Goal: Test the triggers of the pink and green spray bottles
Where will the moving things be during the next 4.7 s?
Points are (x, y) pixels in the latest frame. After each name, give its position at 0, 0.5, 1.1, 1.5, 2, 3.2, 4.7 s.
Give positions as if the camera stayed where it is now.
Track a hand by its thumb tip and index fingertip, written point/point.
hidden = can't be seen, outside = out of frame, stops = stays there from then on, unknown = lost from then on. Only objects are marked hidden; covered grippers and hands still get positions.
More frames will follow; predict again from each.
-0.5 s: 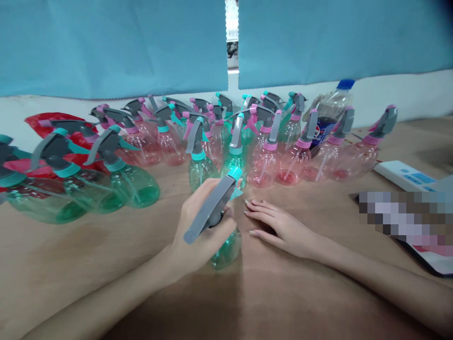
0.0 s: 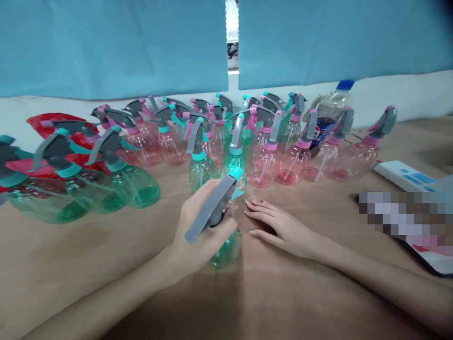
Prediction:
left hand: (229, 208)/(235, 198) (232, 212)/(240, 187) (231, 215)/(242, 185) (228, 217)/(241, 189) (228, 213)/(237, 207) (228, 209)/(233, 200) (230, 209)/(237, 198)

